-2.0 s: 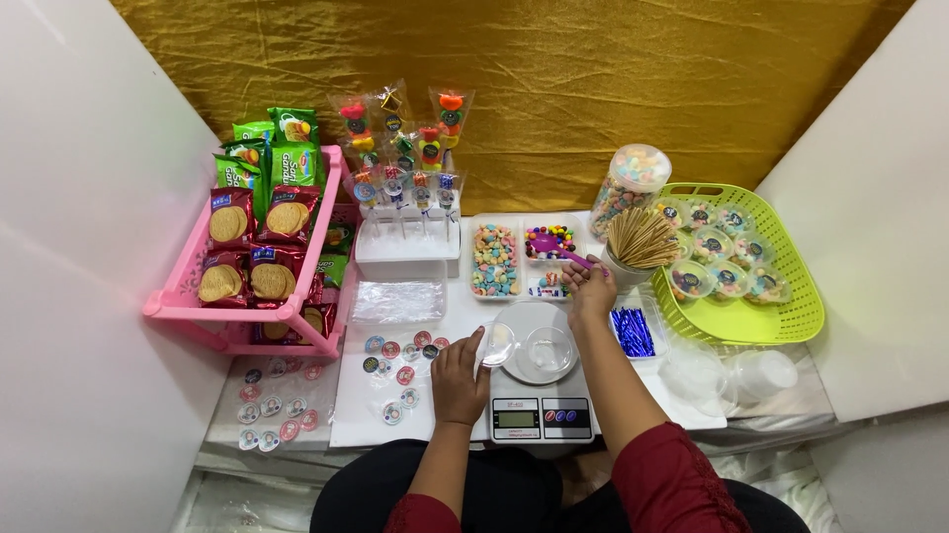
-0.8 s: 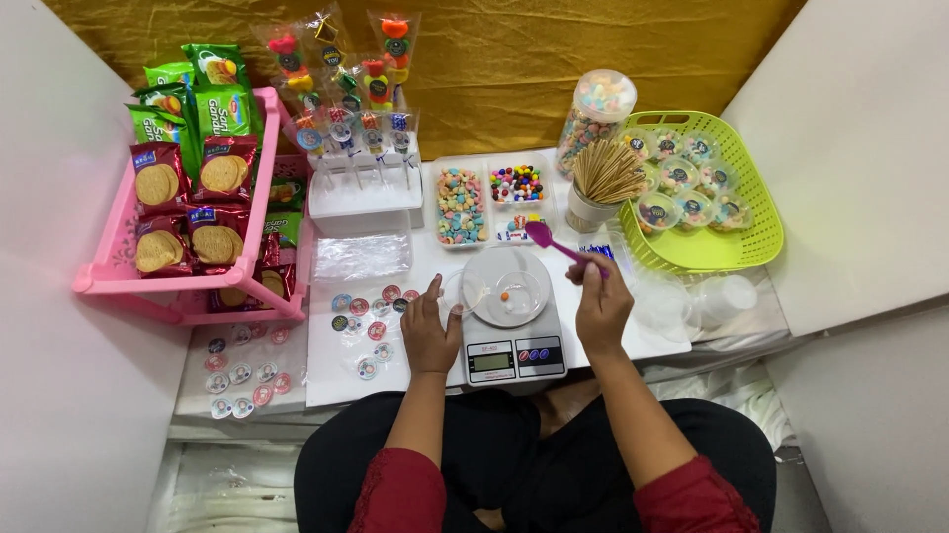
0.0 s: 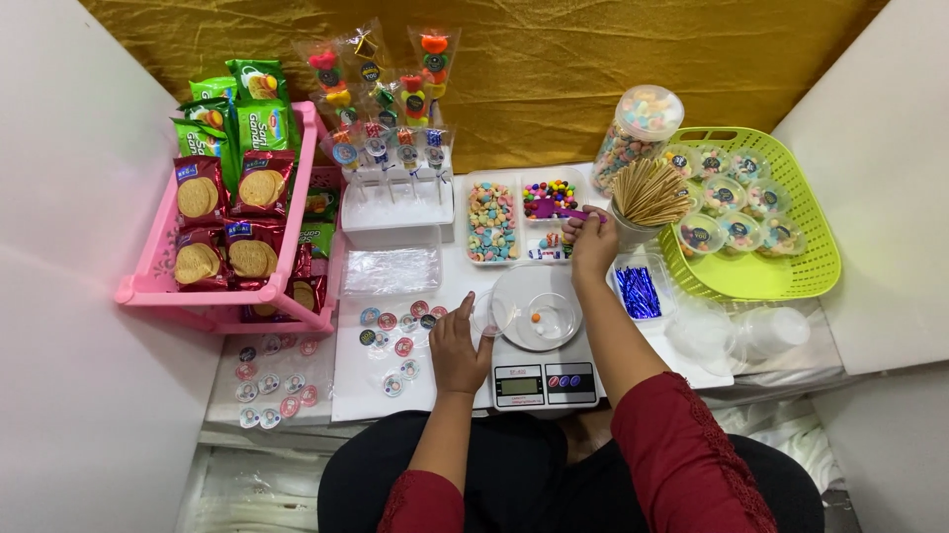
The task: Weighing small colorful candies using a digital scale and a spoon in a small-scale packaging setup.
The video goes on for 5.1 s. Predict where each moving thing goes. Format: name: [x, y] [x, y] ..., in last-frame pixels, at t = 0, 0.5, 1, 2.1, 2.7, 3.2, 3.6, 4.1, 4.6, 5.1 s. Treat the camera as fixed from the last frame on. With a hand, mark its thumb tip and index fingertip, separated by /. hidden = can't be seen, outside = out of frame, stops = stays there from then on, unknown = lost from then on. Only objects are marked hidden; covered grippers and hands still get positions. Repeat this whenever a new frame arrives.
purple plastic spoon: [562, 212] [575, 215] [596, 281] [580, 207] [566, 208] [581, 206] [578, 205] [584, 214] stops
small red candy: hidden hidden [567, 277] [532, 323] stops
right hand: [596, 214]/[587, 207] [614, 229]/[608, 220] [662, 287]/[649, 282] [589, 214]/[583, 209] [578, 215]/[572, 210] [595, 217]/[585, 210] [588, 216]/[580, 208] [608, 227]/[604, 216] [619, 235]/[615, 224] [620, 236]/[616, 226]

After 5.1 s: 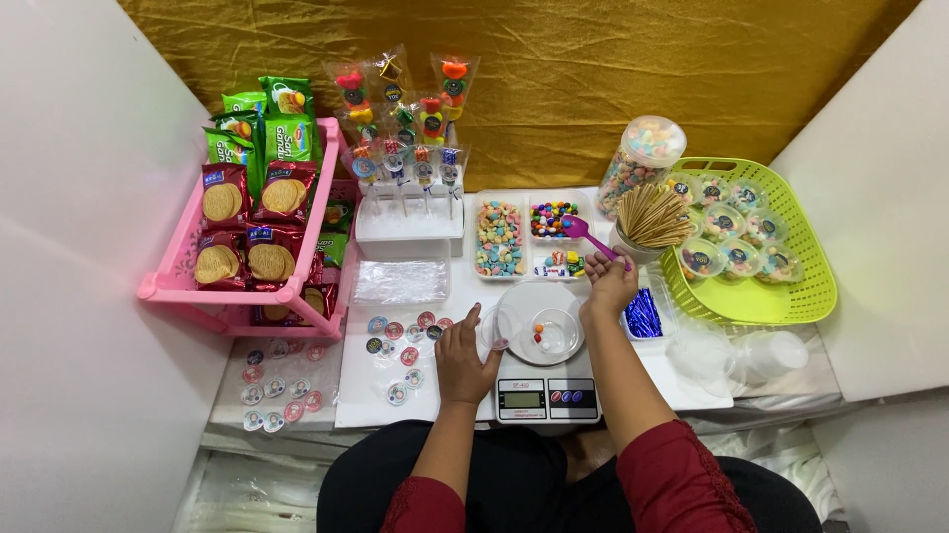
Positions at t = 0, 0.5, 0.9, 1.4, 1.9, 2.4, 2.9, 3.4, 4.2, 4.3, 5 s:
purple plastic spoon: [593, 240] [595, 255] [602, 314] [616, 283] [592, 225] [588, 232] [587, 239] [596, 256] [594, 332] [599, 332] [605, 325]
small blue candy: hidden [557, 243] [558, 318] [558, 349] stops
small pink candy: hidden hidden hidden hidden hidden hidden hidden [573, 244] [547, 328] stops
right hand: [625, 259]/[621, 248] [647, 270]/[637, 264] [656, 305]/[640, 307] [660, 285]/[644, 282] [604, 225]/[597, 223] [613, 239]/[607, 229] [619, 254]/[616, 246] [640, 275]/[634, 267] [660, 322]/[639, 330] [672, 322]/[648, 330] [680, 340]/[655, 338]

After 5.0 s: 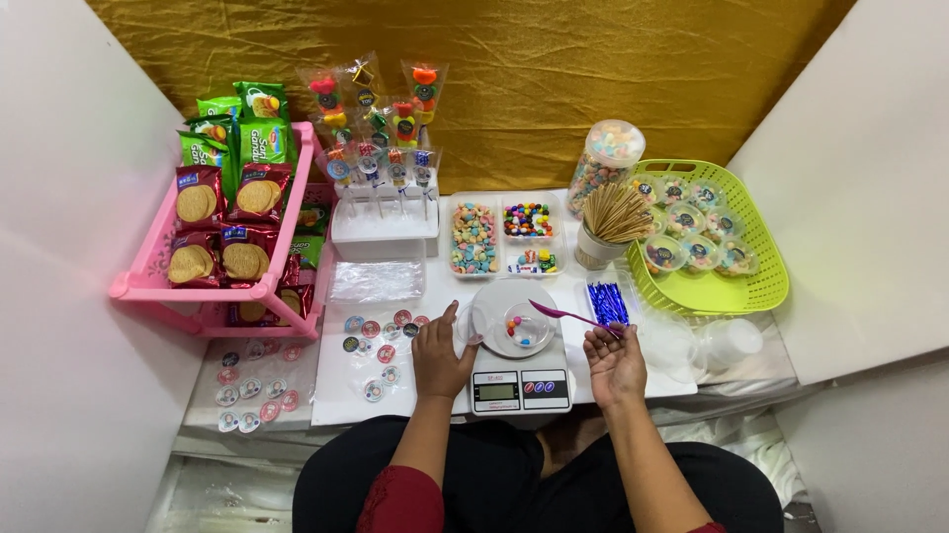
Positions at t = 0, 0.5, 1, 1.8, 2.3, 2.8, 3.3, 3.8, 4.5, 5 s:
clear sheet of round stickers: [380, 351] [380, 351] [380, 351] [380, 351] [380, 351] [380, 351] [367, 368] [381, 348] [381, 359] [381, 359]
left hand: [478, 336]/[455, 304] [479, 334]/[456, 303] [479, 335]/[458, 304] [476, 334]/[458, 312] [452, 333]/[453, 304] [453, 334]/[456, 304] [439, 337]/[435, 314] [427, 349]/[445, 319] [480, 290]/[477, 267] [482, 283]/[474, 263]
right hand: [638, 326]/[616, 325] [624, 327]/[602, 324] [611, 329]/[592, 320] stops

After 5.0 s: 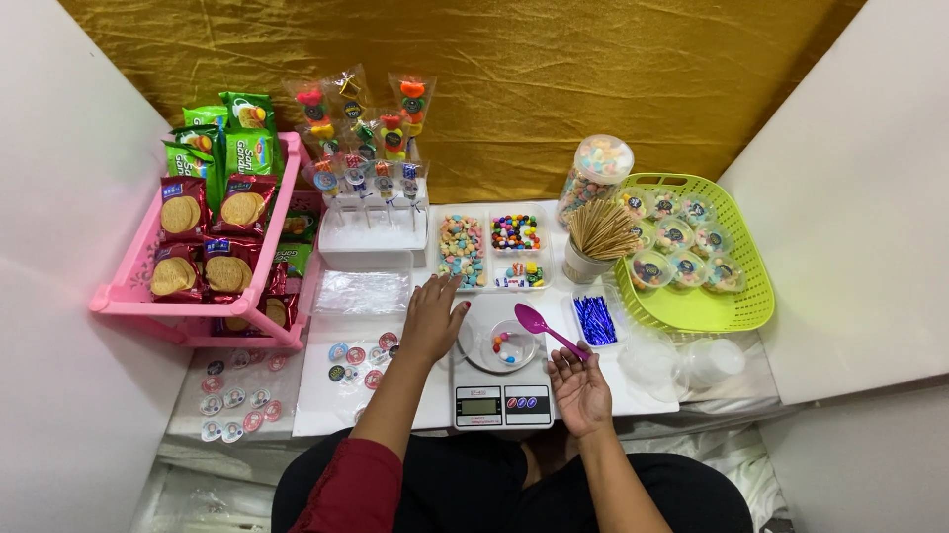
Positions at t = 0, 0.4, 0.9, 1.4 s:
purple plastic spoon: [550, 332] [549, 331] [549, 304] [541, 246]
left hand: [466, 300]/[459, 279] [420, 354]/[427, 313] [434, 349]/[443, 326] [431, 346]/[441, 321]
right hand: [599, 354]/[582, 342] [598, 354]/[581, 342] [610, 323]/[589, 312] [544, 255]/[545, 252]

